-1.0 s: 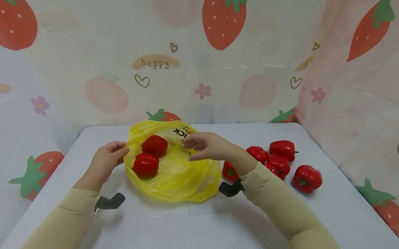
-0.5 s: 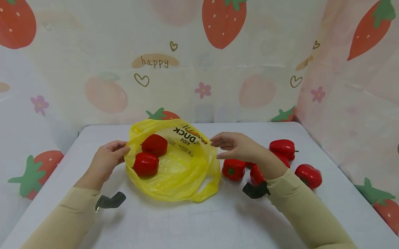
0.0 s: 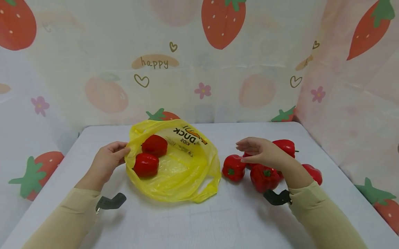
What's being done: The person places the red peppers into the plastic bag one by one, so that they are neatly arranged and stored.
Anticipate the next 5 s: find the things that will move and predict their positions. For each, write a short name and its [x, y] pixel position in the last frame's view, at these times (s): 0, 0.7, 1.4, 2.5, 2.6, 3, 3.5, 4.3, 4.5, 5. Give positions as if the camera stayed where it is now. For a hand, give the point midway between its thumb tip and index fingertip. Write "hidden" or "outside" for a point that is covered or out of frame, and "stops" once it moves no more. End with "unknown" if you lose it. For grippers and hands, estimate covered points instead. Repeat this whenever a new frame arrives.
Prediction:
red bell pepper: [265, 178] [265, 178] [266, 179] [264, 179] [262, 180] [259, 180] [253, 181] [243, 187] [242, 188] [239, 188]
right hand: [233, 151] [256, 161] [259, 169] [259, 174] [258, 175] [255, 177] [249, 177] [243, 182] [241, 181] [238, 180]

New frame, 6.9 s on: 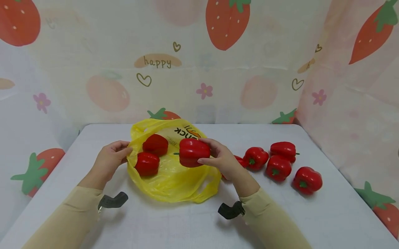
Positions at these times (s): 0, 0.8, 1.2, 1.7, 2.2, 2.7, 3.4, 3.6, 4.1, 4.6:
red bell pepper: [195, 152] [176, 145] [177, 139] [176, 135] [177, 135] [180, 138] [179, 142] [179, 140] [177, 139] [175, 139]
right hand: [196, 147] [179, 141] [179, 135] [179, 132] [180, 132] [182, 133] [183, 138] [184, 137] [185, 139] [184, 140]

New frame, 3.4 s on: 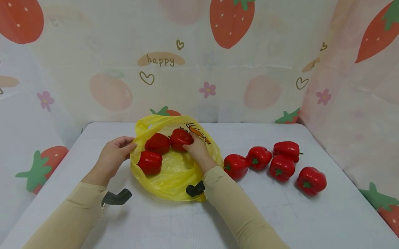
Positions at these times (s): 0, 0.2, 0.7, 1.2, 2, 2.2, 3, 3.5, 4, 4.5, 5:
right hand: [185, 137] [187, 136] [188, 138] [186, 139] [182, 137] [181, 137] [191, 136] [214, 135] [227, 143] [227, 156] [230, 161]

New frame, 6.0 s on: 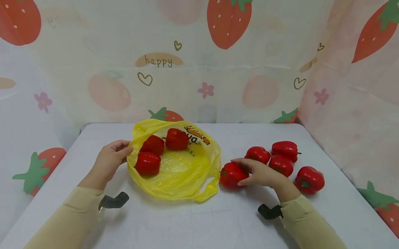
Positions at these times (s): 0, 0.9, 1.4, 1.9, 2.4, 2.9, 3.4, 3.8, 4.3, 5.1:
red bell pepper: [234, 176] [235, 175] [234, 173] [234, 170] [223, 159] [203, 152] [188, 149] [179, 147] [174, 146] [170, 150]
right hand: [230, 169] [232, 168] [233, 165] [233, 162] [223, 152] [205, 146] [190, 143] [182, 142] [177, 140] [173, 144]

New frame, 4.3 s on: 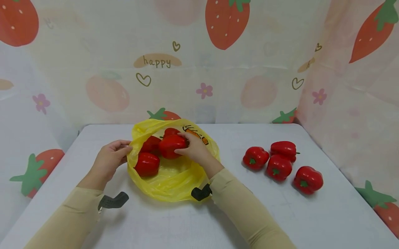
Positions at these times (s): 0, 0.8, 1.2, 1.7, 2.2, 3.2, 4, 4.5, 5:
right hand: [176, 140] [171, 144] [173, 147] [177, 147] [181, 149] [201, 146] [239, 143] [260, 148] [269, 157]

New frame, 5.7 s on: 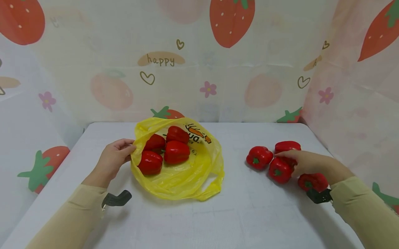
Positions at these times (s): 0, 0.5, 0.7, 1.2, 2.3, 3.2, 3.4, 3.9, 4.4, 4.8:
red bell pepper: [281, 169] [276, 172] [276, 172] [272, 172] [260, 164] [231, 152] [224, 152] [212, 154] [210, 159] [209, 163]
right hand: [275, 164] [272, 165] [271, 166] [266, 165] [256, 159] [229, 149] [223, 149] [211, 151] [211, 156] [213, 160]

